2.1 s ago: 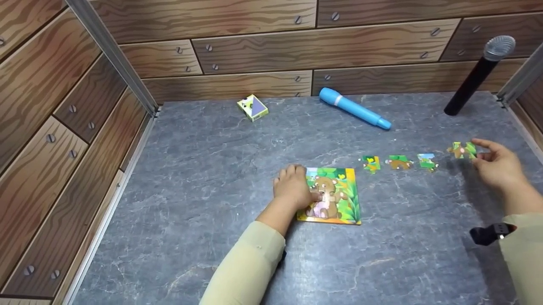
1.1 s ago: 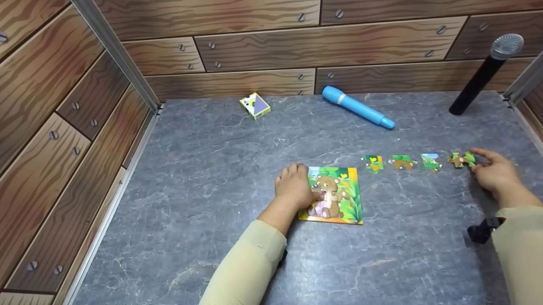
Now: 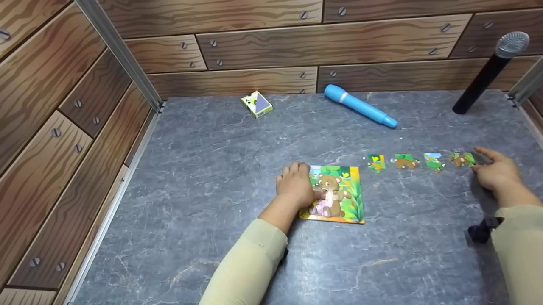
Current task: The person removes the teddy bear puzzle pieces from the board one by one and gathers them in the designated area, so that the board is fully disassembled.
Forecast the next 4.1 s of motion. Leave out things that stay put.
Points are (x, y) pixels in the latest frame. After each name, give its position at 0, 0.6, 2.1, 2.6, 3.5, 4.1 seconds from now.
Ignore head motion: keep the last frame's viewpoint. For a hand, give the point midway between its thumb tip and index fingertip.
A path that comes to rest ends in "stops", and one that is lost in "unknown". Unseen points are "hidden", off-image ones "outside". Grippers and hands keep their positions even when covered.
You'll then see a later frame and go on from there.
right hand: (481, 161) (482, 165) (366, 173) (342, 191) (341, 196) (341, 196)

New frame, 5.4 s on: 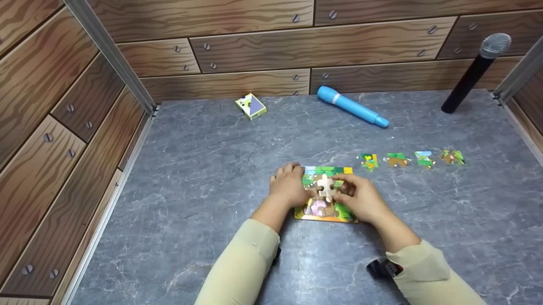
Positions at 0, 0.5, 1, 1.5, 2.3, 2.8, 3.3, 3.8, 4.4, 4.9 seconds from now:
brown puzzle piece with bear face and chest: (326, 187) (346, 185) (367, 187) (372, 187) stops
right hand: (339, 190) (360, 185) (377, 188) (384, 188) (383, 190) (383, 191) (383, 191) (380, 192) (354, 187) (325, 190)

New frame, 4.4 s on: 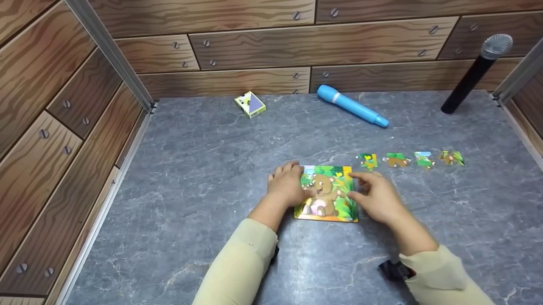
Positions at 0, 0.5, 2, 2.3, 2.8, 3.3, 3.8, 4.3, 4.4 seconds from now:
brown puzzle piece with bear arm and pale green edge: hidden (309, 190) (309, 191) (311, 191) (312, 191) (313, 191) (329, 189) (370, 188) (374, 189)
right hand: (353, 186) (325, 189) (321, 193) (322, 193) (321, 193) (322, 191) (341, 191) (381, 191) (384, 191)

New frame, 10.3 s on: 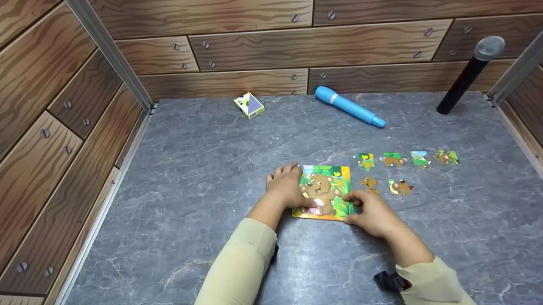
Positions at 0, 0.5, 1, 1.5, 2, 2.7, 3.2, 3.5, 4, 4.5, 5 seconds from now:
green leafy corner puzzle piece: (341, 206) (341, 205) (342, 205) (344, 203) (373, 197) (410, 191) (426, 187) stops
right hand: (348, 211) (349, 212) (350, 212) (355, 207) (382, 201) (418, 196) (433, 191) stops

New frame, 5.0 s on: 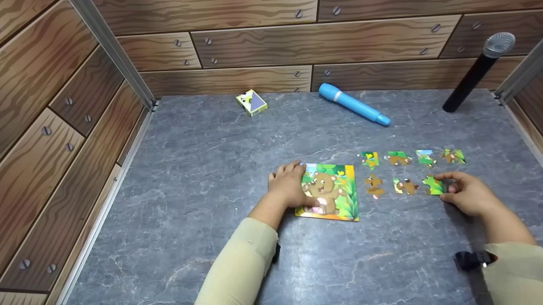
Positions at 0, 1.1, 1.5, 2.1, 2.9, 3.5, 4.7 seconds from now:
right hand: (440, 189) (444, 186) (425, 177) (373, 184) (338, 206) stops

